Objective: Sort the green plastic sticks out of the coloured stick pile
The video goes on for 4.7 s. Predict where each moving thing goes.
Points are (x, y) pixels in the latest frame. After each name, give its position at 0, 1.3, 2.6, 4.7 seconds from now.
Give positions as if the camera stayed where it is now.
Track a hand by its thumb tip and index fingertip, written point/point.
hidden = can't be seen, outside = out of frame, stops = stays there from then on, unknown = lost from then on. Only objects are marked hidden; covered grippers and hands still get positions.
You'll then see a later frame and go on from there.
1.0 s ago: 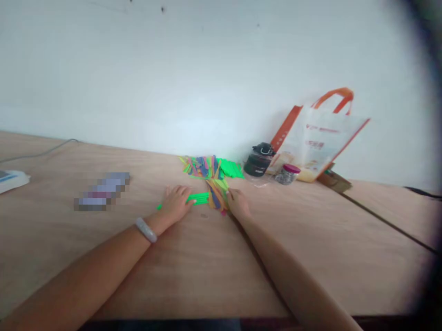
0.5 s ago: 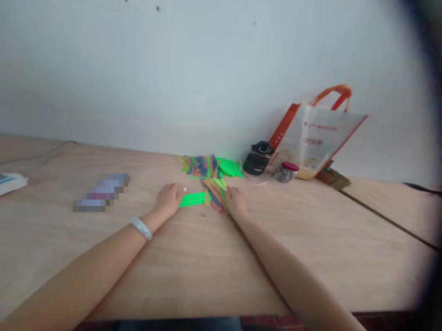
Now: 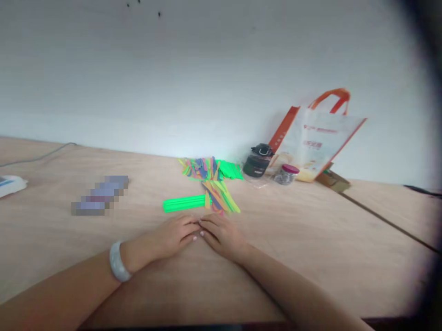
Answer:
bunch of green plastic sticks: (185, 203) (194, 202) (176, 204) (182, 204)
yellow propeller blade: hidden hidden (210, 189) (170, 172)
green plastic stick: hidden hidden (203, 199) (165, 176)
left hand: (198, 237)/(206, 231) (189, 207)/(190, 205) (205, 216)/(202, 212) (163, 185)/(168, 181)
right hand: (203, 233)/(197, 227) (229, 197)/(227, 198) (218, 196)/(214, 193) (213, 197)/(208, 191)

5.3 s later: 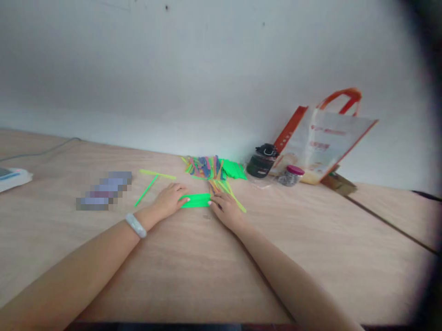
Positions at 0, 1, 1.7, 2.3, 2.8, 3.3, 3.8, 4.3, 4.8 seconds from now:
bunch of green plastic sticks: (192, 200) (198, 200) (178, 200) (178, 200) (178, 200) (178, 200) (178, 200) (198, 199) (179, 200)
yellow propeller blade: hidden (232, 197) (210, 187) (206, 187) (205, 188) (196, 181) (154, 173) stops
green plastic stick: hidden hidden (204, 196) (203, 195) (203, 197) (181, 195) (160, 194) (141, 193) (141, 193)
left hand: (188, 198)/(190, 192) (198, 210)/(199, 209) (202, 204)/(207, 200) (199, 203)/(206, 202) (201, 206)/(205, 202) (189, 197)/(198, 190) (150, 182)/(153, 183) (197, 207)/(201, 204) (202, 208)/(200, 209)
right hand: (210, 202)/(208, 199) (239, 198)/(236, 199) (218, 197)/(215, 198) (212, 201)/(206, 198) (211, 203)/(204, 200) (214, 197)/(210, 189) (230, 195)/(226, 192) (223, 197)/(223, 199) (226, 196)/(221, 191)

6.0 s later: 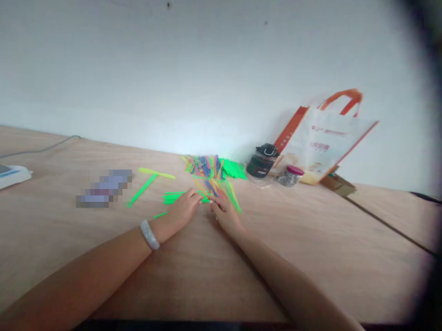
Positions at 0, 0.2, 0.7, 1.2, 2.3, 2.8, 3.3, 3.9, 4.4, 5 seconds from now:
yellow propeller blade: (204, 188) (202, 188) (184, 176) (155, 174) (157, 173) (157, 173) (157, 173) (157, 173) hidden hidden
green plastic stick: (161, 215) (160, 216) (188, 182) hidden (138, 193) (138, 193) (138, 193) (138, 193) hidden hidden
yellow propeller blade: hidden hidden hidden hidden (229, 187) (210, 191) (208, 190) (206, 190) (164, 175) (154, 172)
green plastic stick: hidden hidden hidden hidden (204, 209) (204, 195) (203, 195) (202, 196) hidden hidden
left hand: (199, 200)/(202, 202) (198, 200)/(201, 203) (186, 195)/(194, 188) (149, 182)/(152, 182) (199, 209)/(196, 209) (200, 205)/(209, 198) (198, 204)/(205, 200) (198, 205)/(204, 202) (171, 184)/(176, 177) (151, 182)/(153, 179)
right hand: (211, 202)/(203, 198) (209, 205)/(200, 198) (214, 196)/(211, 189) (233, 193)/(228, 190) (228, 194)/(225, 194) (214, 197)/(210, 198) unknown

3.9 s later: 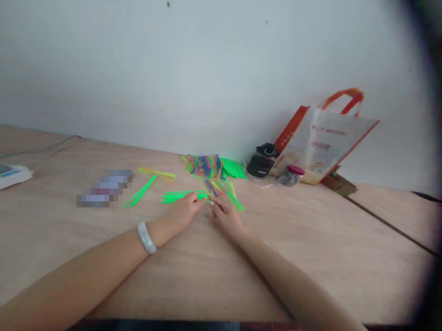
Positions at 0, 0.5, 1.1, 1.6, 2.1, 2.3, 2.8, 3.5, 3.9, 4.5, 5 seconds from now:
bunch of green plastic sticks: (178, 197) (178, 197) (178, 197) (196, 197) (179, 197) stops
yellow propeller blade: (207, 189) (164, 174) (154, 172) (155, 172) (155, 172) (155, 172) (155, 172) (155, 172) (155, 172) (155, 172) hidden
green plastic stick: (202, 196) hidden hidden (141, 191) hidden hidden hidden hidden hidden hidden hidden
lime green propeller blade: hidden hidden hidden hidden (232, 189) (231, 189) (231, 187) (203, 188) (203, 188) (196, 181) (154, 172)
green plastic stick: hidden hidden hidden hidden (205, 208) (206, 207) (203, 196) (203, 196) (201, 195) hidden hidden
left hand: (198, 205)/(204, 202) (171, 184)/(176, 177) (151, 181)/(153, 179) (193, 203)/(195, 201) (200, 207)/(198, 208) (201, 207)/(200, 207) (198, 205)/(203, 202) (201, 203)/(206, 198) (198, 203)/(203, 200) (192, 200)/(200, 192) (153, 180)/(154, 179)
right hand: (211, 202)/(204, 198) (224, 191)/(219, 186) (236, 195)/(232, 192) (233, 196)/(231, 196) (237, 196)/(233, 198) (236, 196)/(234, 198) (236, 194)/(233, 193) (211, 199)/(207, 200) (209, 203)/(202, 198) (210, 199)/(206, 191) (233, 191)/(228, 189)

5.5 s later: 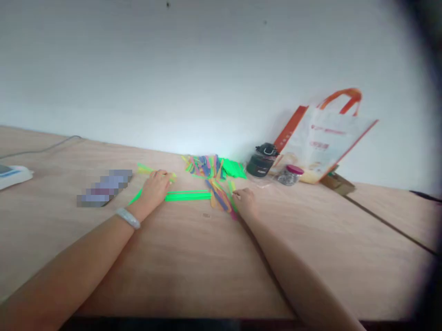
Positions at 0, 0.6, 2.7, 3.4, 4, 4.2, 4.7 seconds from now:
bunch of green plastic sticks: (188, 196) (195, 195) stops
lime green propeller blade: (233, 188) (232, 189) (206, 187) (195, 178) (154, 172) stops
green plastic stick: hidden hidden (203, 194) (197, 188) (151, 191) (137, 192) (137, 192)
left hand: (170, 184)/(173, 179) (195, 204)/(196, 203) (199, 201)/(206, 198) (191, 197)/(201, 190) (158, 180)/(159, 175) (185, 193)/(188, 185) (187, 200)/(193, 198)
right hand: (235, 195)/(232, 194) (232, 197)/(231, 198) (212, 200)/(206, 198) (212, 198)/(209, 189) (222, 198)/(218, 193) (214, 201)/(211, 194) (220, 201)/(216, 199)

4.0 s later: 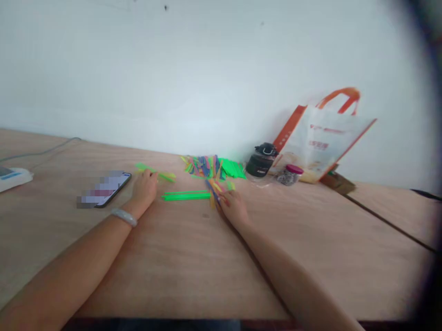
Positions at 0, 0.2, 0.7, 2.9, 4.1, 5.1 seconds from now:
bunch of green plastic sticks: (186, 196) (186, 196) (195, 197) (169, 202) (169, 202) (197, 200)
green plastic stick: (149, 191) (136, 192) (136, 192) (136, 192) (136, 192) hidden
blue propeller blade: (214, 192) (214, 192) (213, 192) hidden (193, 174) (150, 172)
green plastic stick: hidden hidden hidden (159, 214) (194, 185) (141, 195)
left hand: (157, 180)/(159, 176) (184, 194)/(187, 186) (186, 200)/(192, 198) (193, 202)/(203, 197) (187, 191)/(190, 188) (192, 205)/(195, 202)
right hand: (221, 198)/(217, 193) (213, 201)/(210, 195) (219, 201)/(215, 199) unknown

